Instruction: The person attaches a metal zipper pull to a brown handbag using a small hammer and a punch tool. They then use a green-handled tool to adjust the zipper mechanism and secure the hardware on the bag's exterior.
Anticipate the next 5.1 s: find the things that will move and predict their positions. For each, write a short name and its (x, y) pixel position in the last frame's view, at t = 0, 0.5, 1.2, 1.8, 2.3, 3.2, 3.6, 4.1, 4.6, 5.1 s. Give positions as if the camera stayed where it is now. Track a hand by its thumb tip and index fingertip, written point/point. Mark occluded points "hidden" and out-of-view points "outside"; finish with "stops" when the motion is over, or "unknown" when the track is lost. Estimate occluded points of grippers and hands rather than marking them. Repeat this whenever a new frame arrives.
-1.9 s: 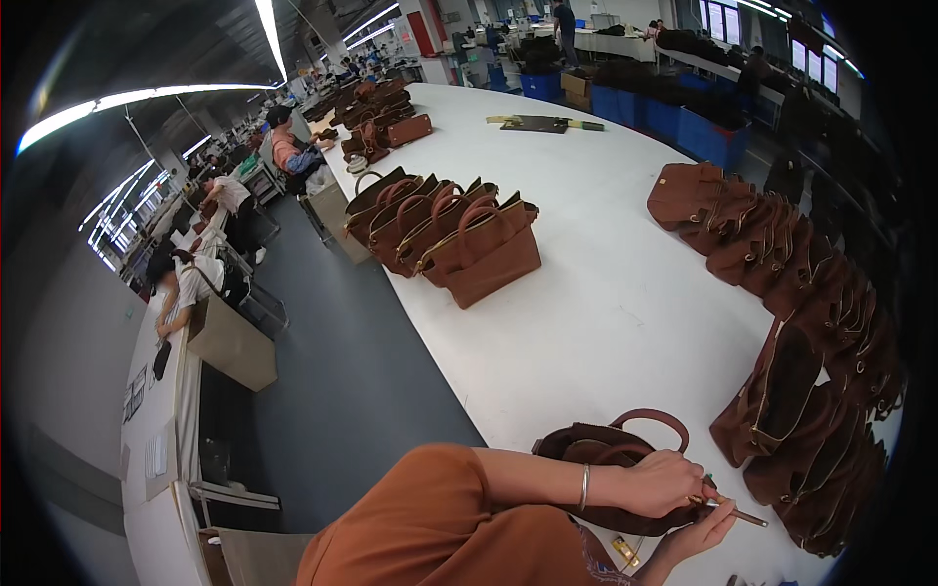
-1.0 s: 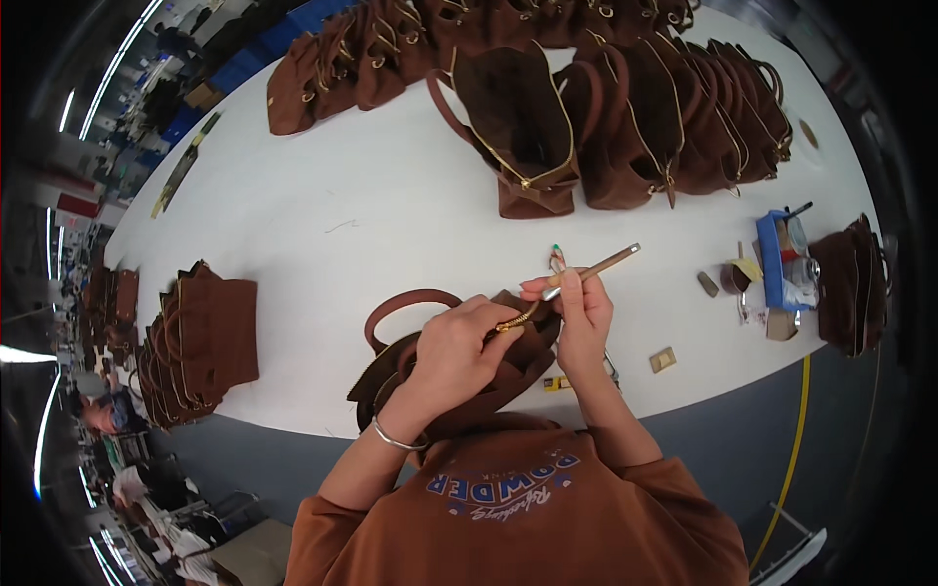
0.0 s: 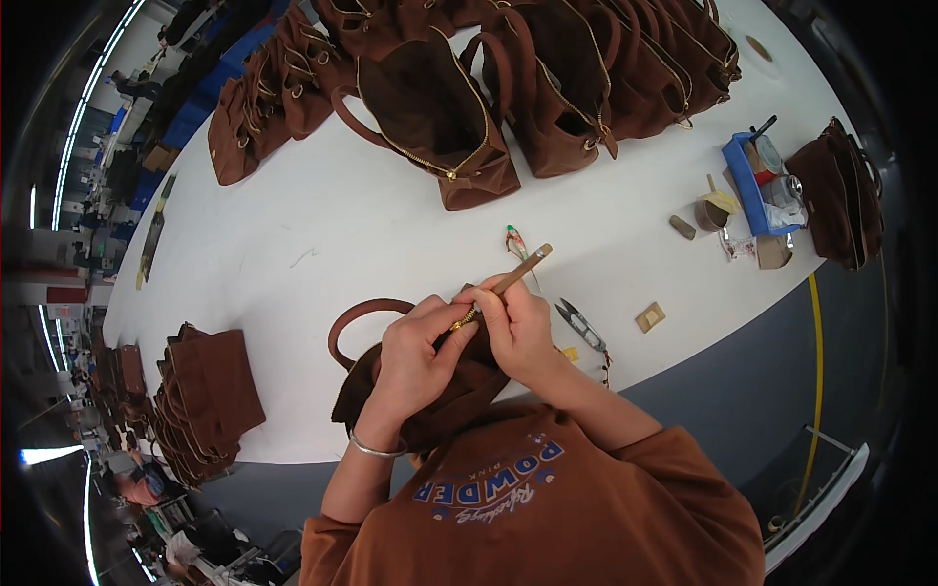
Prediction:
brown handbag with gold zipper: (425, 384) (439, 381) (455, 375) (439, 381) (429, 391) (427, 382) (432, 377) stops
wooden-handled tool with metal tip: (516, 274) (509, 262) (567, 260) stops
grey-olive oblong block: (682, 227) (682, 227) (682, 227) (676, 221) (495, 316) (481, 313) (480, 285) (485, 291) hidden hidden
right hand: (481, 292)/(478, 288) (484, 277)/(482, 278) (663, 269)/(664, 270) (671, 230)/(679, 214) (490, 325)/(500, 306) (486, 281)/(499, 291) (480, 244)/(495, 259) (488, 248)/(503, 263) (489, 262)/(505, 275) (487, 268)/(504, 280)

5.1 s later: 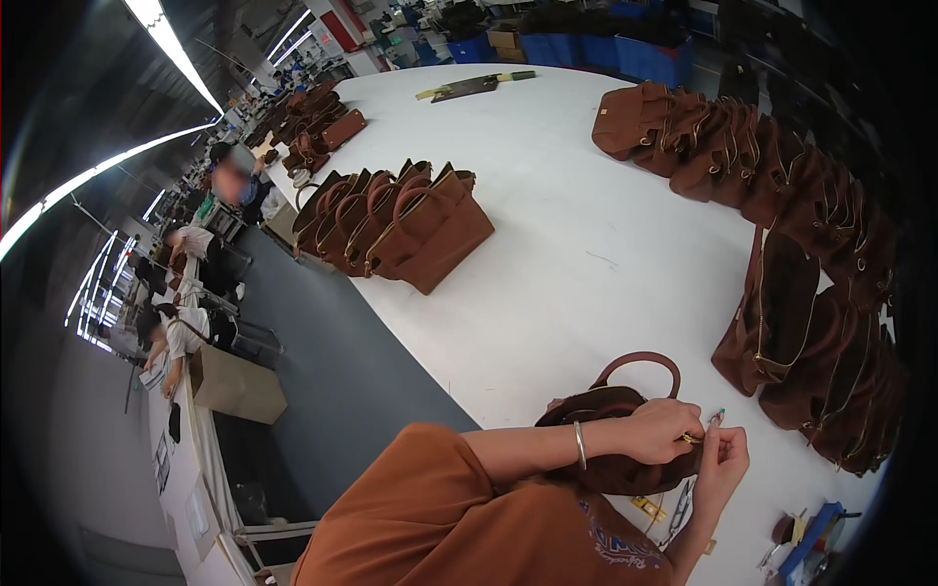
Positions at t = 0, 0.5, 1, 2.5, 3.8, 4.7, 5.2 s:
brown handbag with gold zipper: (616, 442) (619, 441) (615, 442) (629, 446) (652, 458) (636, 449) (627, 449)
left hand: (682, 447)/(687, 444) (682, 446)/(690, 443) (683, 446)/(692, 441) (674, 452)/(684, 443) (679, 463)/(694, 457) (693, 460)/(702, 451) (693, 466)/(698, 457)
right hand: (719, 425)/(716, 441) (716, 426)/(712, 442) (721, 417)/(717, 433) (698, 434)/(702, 443) (732, 448)/(733, 450) (720, 450)/(720, 452) (731, 455)/(729, 457)

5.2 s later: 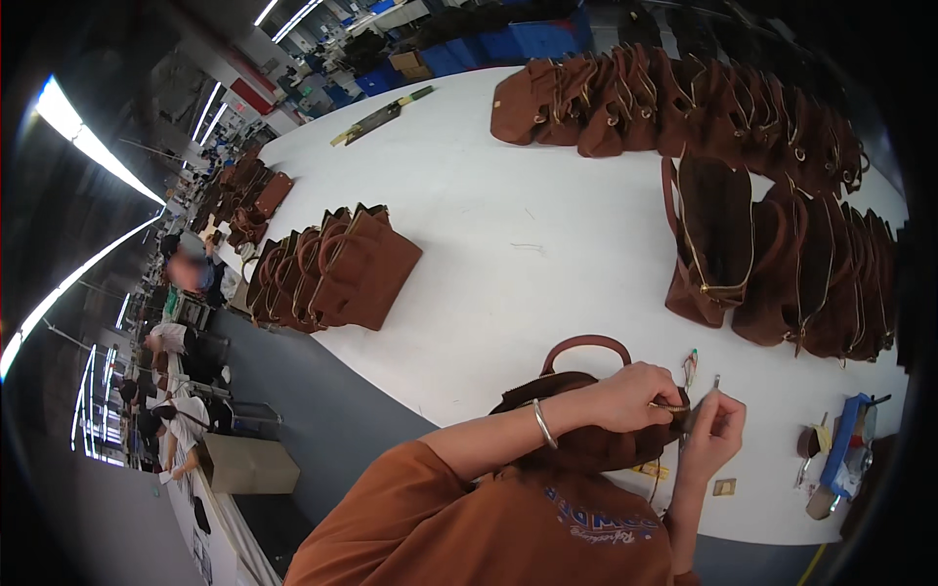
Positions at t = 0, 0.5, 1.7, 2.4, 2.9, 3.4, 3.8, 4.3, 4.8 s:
brown handbag with gold zipper: (589, 422) (603, 425) (599, 423) (604, 437) (620, 434) (613, 429) (612, 409) (594, 293) (632, 324)
left hand: (665, 418)/(670, 407) (621, 421)/(639, 391) (626, 452)/(630, 452) (620, 488)/(633, 475) (667, 462)/(682, 445) (680, 439)/(687, 438) (623, 347)/(629, 359) (552, 298)/(563, 296) (654, 388)/(665, 371)
right hand: (705, 394)/(705, 396) (761, 426)/(768, 423) (673, 447)/(689, 436) (639, 465)/(626, 470) (687, 455)/(679, 458) (681, 453)/(677, 453) (730, 443)/(724, 449) (687, 427)/(684, 431) (703, 415)/(693, 418)

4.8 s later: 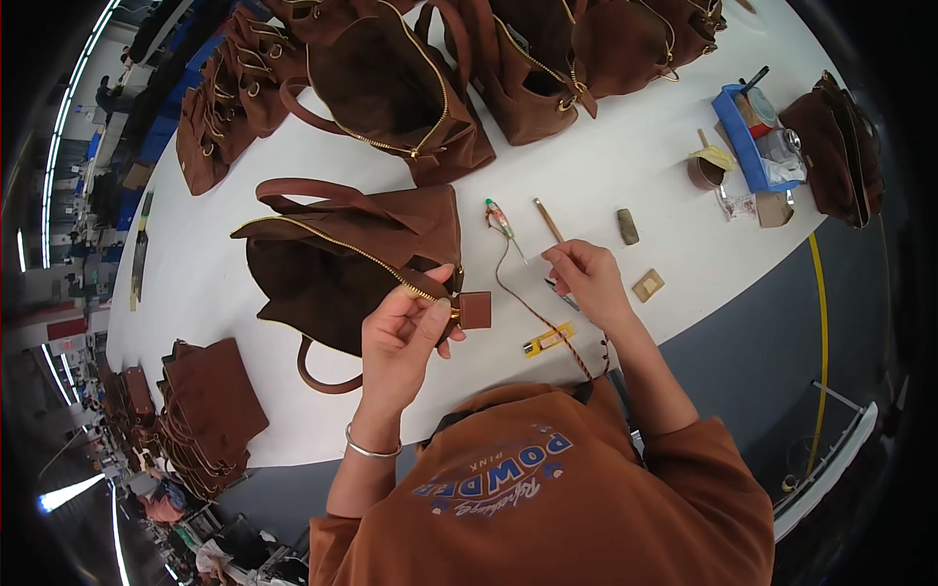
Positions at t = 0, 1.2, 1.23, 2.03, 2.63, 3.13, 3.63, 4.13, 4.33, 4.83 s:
brown handbag with gold zipper: (359, 271) (387, 279) (387, 279) (416, 284) (409, 282) (404, 292) (401, 291) (386, 301) (382, 305) (363, 316)
tan square rubber block: (648, 284) (648, 284) (648, 284) (641, 279) (635, 276) (528, 308) (529, 291) (525, 308) (518, 271) hidden
left hand: (443, 303)/(445, 271) (502, 318)/(509, 305) (502, 317)/(509, 304) (525, 294)/(536, 295) (498, 290)/(515, 287) (494, 302)/(518, 307) (500, 303)/(519, 319) (476, 299)/(507, 300) (482, 309)/(511, 315) (487, 311)/(510, 319)
right hand: (552, 253)/(547, 262) (522, 269)/(514, 284) (521, 276)/(514, 288) (633, 223)/(638, 221) (622, 278)/(631, 270) (519, 315)/(528, 287) (509, 286)/(527, 274) (508, 291)/(520, 284) (502, 266)/(514, 263) (504, 278)/(515, 271)

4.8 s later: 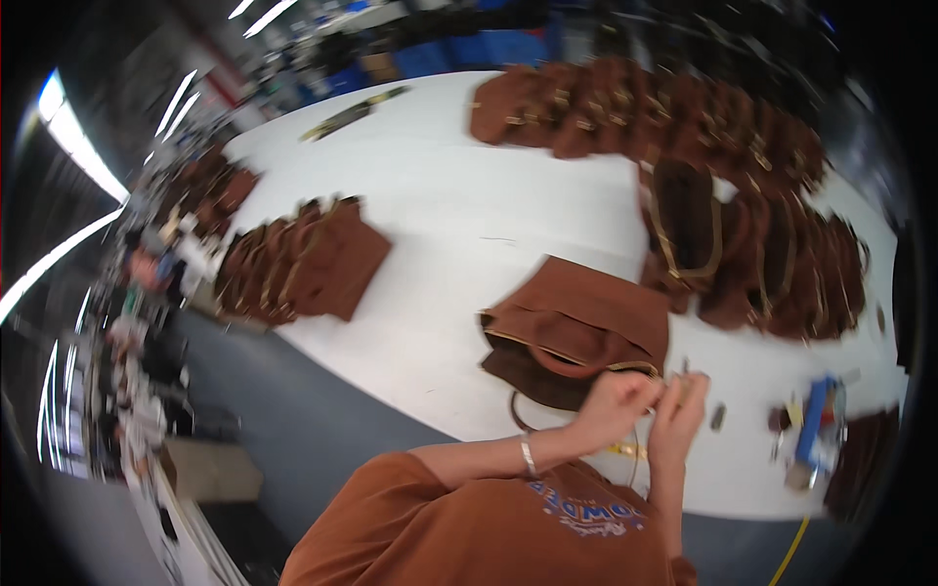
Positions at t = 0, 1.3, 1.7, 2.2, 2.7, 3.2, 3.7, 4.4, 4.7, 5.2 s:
brown handbag with gold zipper: (579, 330) (539, 344) (519, 331) stops
tan square rubber block: hidden hidden hidden (630, 387) (600, 416) (586, 405) (614, 383) (588, 401) (582, 400) (640, 416)
left hand: (656, 388)/(656, 404) (609, 412)/(600, 430) (580, 404)/(576, 415) (587, 389)/(585, 409) (573, 395)/(579, 409) (573, 399)/(570, 416) (575, 397)/(578, 412) (579, 393)/(582, 410) (577, 394)/(581, 409) (585, 388)/(590, 403)
right hand: (676, 378)/(680, 380) (679, 373)/(672, 370) (645, 346)/(630, 341) (648, 370)/(644, 370) (609, 406)/(599, 412) (587, 406)/(590, 399) (605, 386)/(611, 387) (604, 393)/(607, 398) (591, 395)/(597, 399) (601, 382)/(607, 387)

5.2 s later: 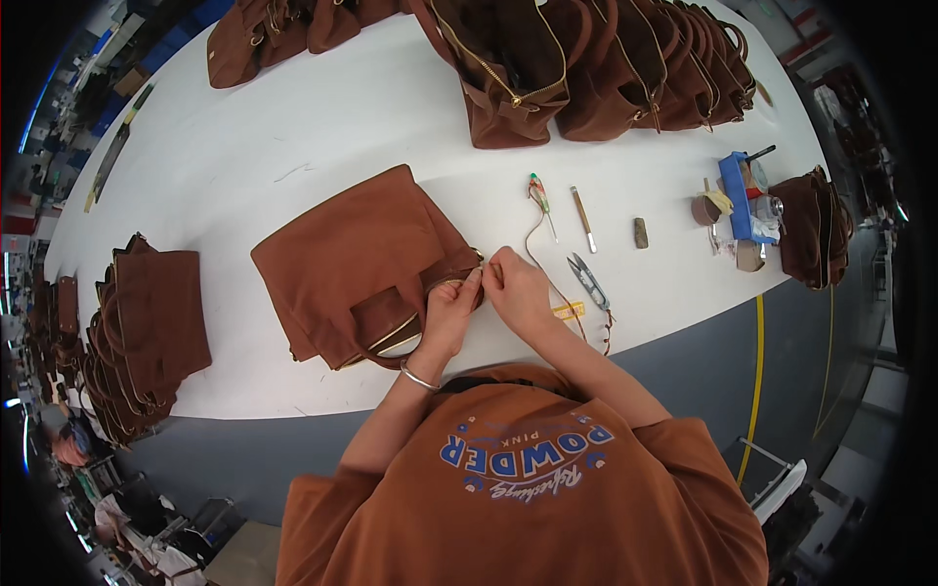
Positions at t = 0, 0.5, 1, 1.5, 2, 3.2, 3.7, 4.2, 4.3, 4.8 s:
tan square rubber block: (553, 274) (614, 258) stops
left hand: (473, 274)/(488, 286) (473, 268)/(490, 276) (479, 275)/(490, 297) (485, 309)/(479, 316) (482, 345)/(478, 319) (507, 341)/(486, 309) (504, 341)/(485, 314) stops
right hand: (486, 260)/(497, 262) (615, 236)/(621, 233) (545, 245)/(554, 236) (506, 298)/(515, 305) (506, 299)/(519, 307) (508, 304)/(518, 311) (506, 304)/(517, 311) (505, 301)/(512, 299) (497, 300)/(502, 296) (470, 310)/(470, 304)

